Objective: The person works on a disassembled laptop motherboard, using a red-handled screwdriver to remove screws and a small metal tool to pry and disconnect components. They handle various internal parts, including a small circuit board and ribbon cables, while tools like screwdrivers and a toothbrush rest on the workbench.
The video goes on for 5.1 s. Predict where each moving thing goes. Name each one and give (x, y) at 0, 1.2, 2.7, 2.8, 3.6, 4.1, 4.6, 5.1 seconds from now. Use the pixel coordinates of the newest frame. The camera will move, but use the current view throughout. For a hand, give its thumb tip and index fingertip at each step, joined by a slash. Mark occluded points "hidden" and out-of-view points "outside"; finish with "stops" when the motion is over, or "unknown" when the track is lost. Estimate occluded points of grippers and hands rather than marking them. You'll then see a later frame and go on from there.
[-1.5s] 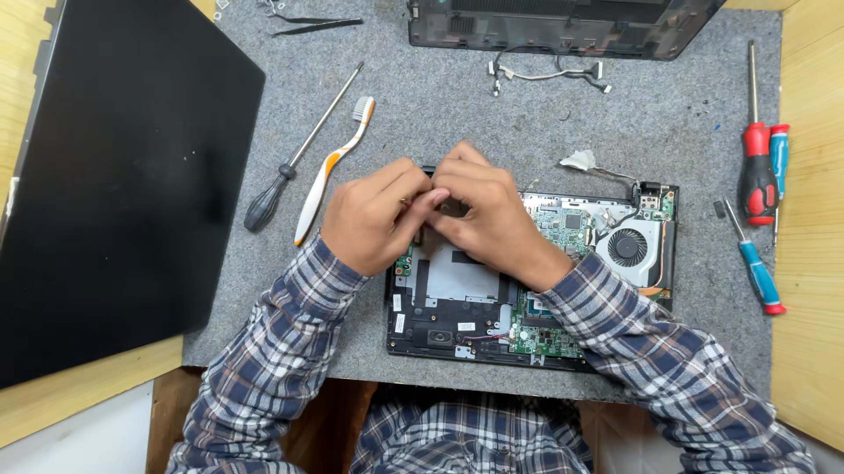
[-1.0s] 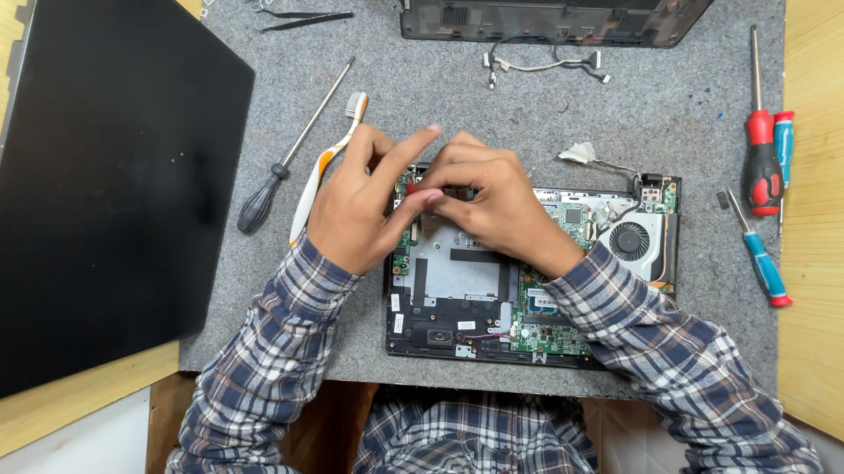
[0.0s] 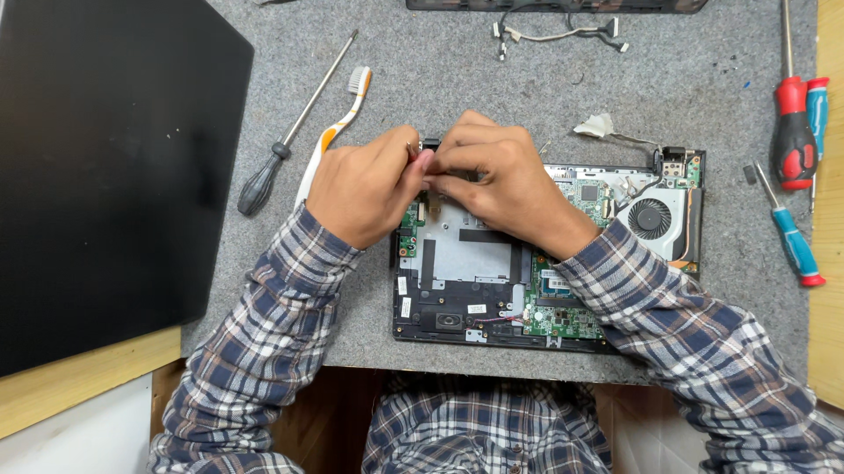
small red precision screwdriver: (418, 157) (421, 166) (408, 167) (403, 161) (391, 175) (385, 173) (382, 170) (380, 166)
left hand: (428, 156)/(410, 163) (425, 170)/(415, 168) (425, 158)/(403, 173) (421, 156)/(402, 168) (404, 159)/(382, 184) (394, 154)/(365, 180) stops
right hand: (420, 174)/(424, 178) (413, 181)/(430, 184) (425, 178)/(431, 185) (426, 183)/(428, 183) (447, 180)/(427, 175) (445, 186)/(420, 179) stops

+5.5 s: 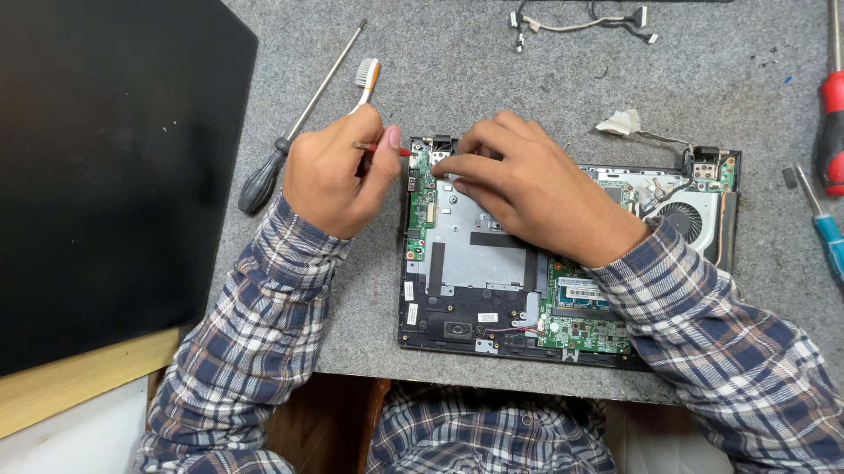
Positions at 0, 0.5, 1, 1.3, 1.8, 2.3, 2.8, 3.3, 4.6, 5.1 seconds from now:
small red precision screwdriver: (384, 149) (383, 146) (382, 147) (383, 148) (362, 146) (364, 169) (357, 159) (385, 166) (370, 141) (353, 131)
thin black and grey antenna wires: hidden hidden hidden hidden hidden hidden hidden hidden (504, 167) (524, 163)
left hand: (392, 134)/(368, 158) (397, 135)/(375, 153) (388, 130)/(371, 152) (387, 128)/(367, 156) (363, 117)/(370, 152) (369, 125)/(398, 153) (355, 110)/(385, 160) (388, 132)/(408, 151) (374, 111)/(372, 148) (358, 98)/(348, 134)
right hand: (450, 184)/(437, 172) (449, 184)/(435, 169) (454, 186)/(424, 159) (453, 189)/(421, 154) (452, 180)/(423, 158) (455, 182)/(423, 155) (454, 183)/(425, 159) (456, 188)/(424, 160) (574, 169)/(572, 158) (603, 153)/(595, 144)

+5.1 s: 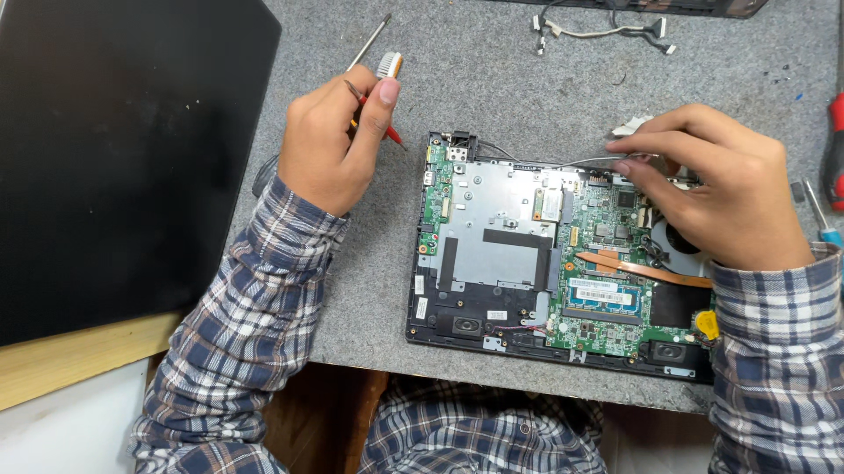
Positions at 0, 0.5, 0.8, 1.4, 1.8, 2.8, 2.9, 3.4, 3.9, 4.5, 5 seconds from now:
small red precision screwdriver: (378, 120) (414, 174) (457, 211) (452, 209) (458, 216) (469, 184) (469, 182) (464, 194) (458, 196) (460, 192) (444, 163)
thin black and grey antenna wires: (543, 163) (505, 202) (498, 244) (483, 217) (489, 234) (486, 229) (484, 230) (478, 226) (471, 231) (467, 231) (464, 224)
left hand: (387, 86)/(373, 123) (419, 137)/(438, 179) (479, 225)/(483, 220) (475, 210)/(446, 205) (483, 221)/(453, 216) (482, 194)/(473, 174) (483, 190)/(479, 166) (481, 200)/(480, 168) (469, 203)/(475, 170) (459, 191)/(483, 163) (450, 179)/(462, 181)
right hand: (622, 158)/(615, 148) (569, 234)/(555, 221) (538, 276)/(522, 262) (538, 242)/(525, 228) (539, 247)/(533, 238) (533, 296)/(508, 285) (533, 289)/(517, 281) (543, 212)/(540, 202) (529, 233)/(529, 223) (523, 237)/(520, 223) (523, 242)/(520, 228)

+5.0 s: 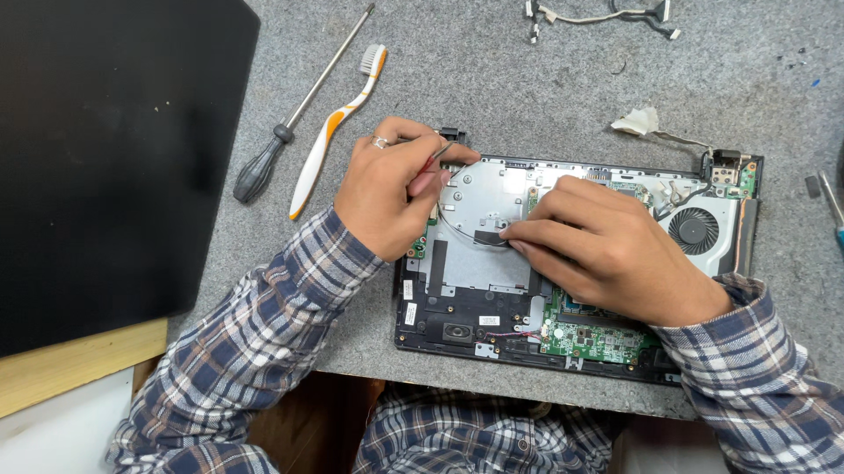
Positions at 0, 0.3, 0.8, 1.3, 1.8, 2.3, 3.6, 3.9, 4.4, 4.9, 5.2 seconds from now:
small red precision screwdriver: (430, 162) (429, 162) (428, 157) (423, 152) (422, 154) (426, 162) (433, 175) (452, 211) (474, 257) (470, 253) (458, 290)
thin black and grey antenna wires: (451, 226) (448, 231) (448, 226) (450, 220) (463, 216) (440, 228) (466, 216) (486, 226) (510, 237) (507, 231) (511, 252)
left hand: (437, 178)/(449, 181) (446, 171)/(428, 189) (434, 182)/(411, 183) (433, 179)/(410, 178) (429, 181)/(404, 179) (443, 193)/(468, 175) (451, 193)/(441, 192) (481, 207)/(449, 205) (480, 230)/(478, 240) (478, 239)/(467, 241) (481, 282)/(456, 275)
right hand: (512, 246)/(509, 230) (509, 249)/(506, 236) (509, 246)/(503, 231) (515, 245)/(511, 238) (536, 243)/(531, 243) (494, 274)/(484, 256) (556, 237)/(546, 226) (555, 233)/(546, 224) (536, 250)/(544, 235) (545, 222)/(550, 215) (595, 199)/(599, 199)

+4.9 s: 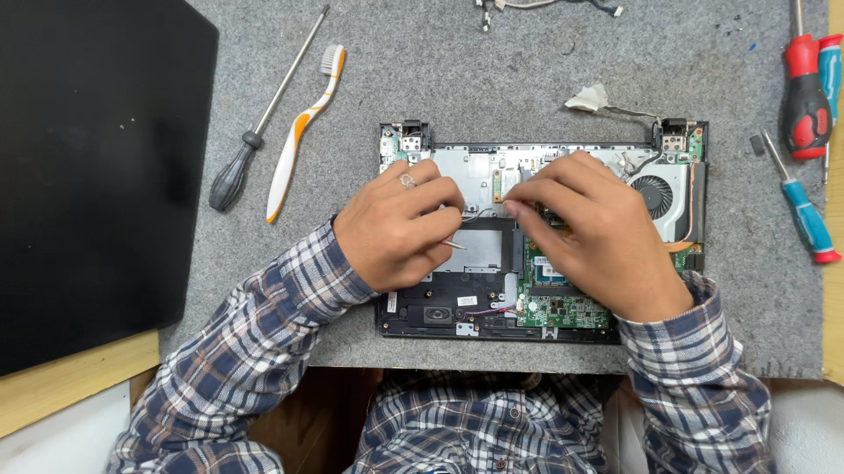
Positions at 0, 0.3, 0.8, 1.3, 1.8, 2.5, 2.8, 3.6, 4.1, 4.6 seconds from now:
small red precision screwdriver: (442, 241) (429, 276) (488, 146) (484, 152) (500, 158) (504, 152) (517, 157) (512, 153) (503, 147) (509, 136)
thin black and grey antenna wires: (473, 216) (474, 235) stops
left hand: (449, 227)/(437, 230) (448, 266)/(426, 262) (504, 139)/(515, 146) (506, 157)/(503, 157) (526, 167)/(510, 166) (532, 159)/(493, 171) (545, 174)/(533, 136) (536, 166)/(514, 153) (527, 152)/(500, 139) (517, 148)/(527, 128)
right hand: (508, 204)/(512, 197) (551, 179)/(556, 178) (540, 221)/(541, 212) (537, 213)/(527, 181) (535, 208)/(529, 183) (511, 191)/(514, 164) (503, 166)/(518, 176) (505, 169)/(517, 171) (508, 156)/(507, 153) (512, 164)/(507, 156)

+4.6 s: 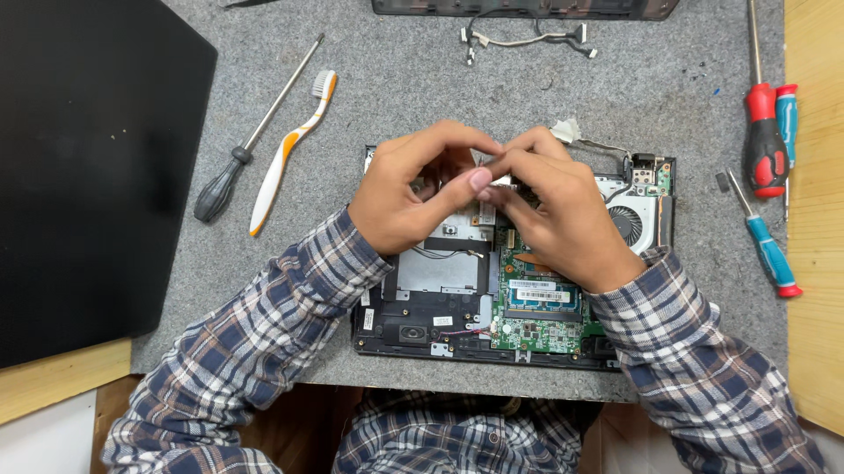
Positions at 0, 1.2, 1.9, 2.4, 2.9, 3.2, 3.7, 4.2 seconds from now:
small red precision screwdriver: (483, 163) (521, 160) (526, 156) (529, 158) (529, 157) (564, 152) hidden hidden
left hand: (487, 174)/(498, 156) (481, 205)/(465, 190) (475, 202)/(481, 198) (471, 196)/(479, 187) (479, 198)/(476, 193) stops
right hand: (488, 189)/(482, 181) (487, 180)/(486, 175) (490, 174)/(493, 170) (492, 177)/(493, 170) (493, 174)/(493, 169) (542, 179)/(539, 185) unknown

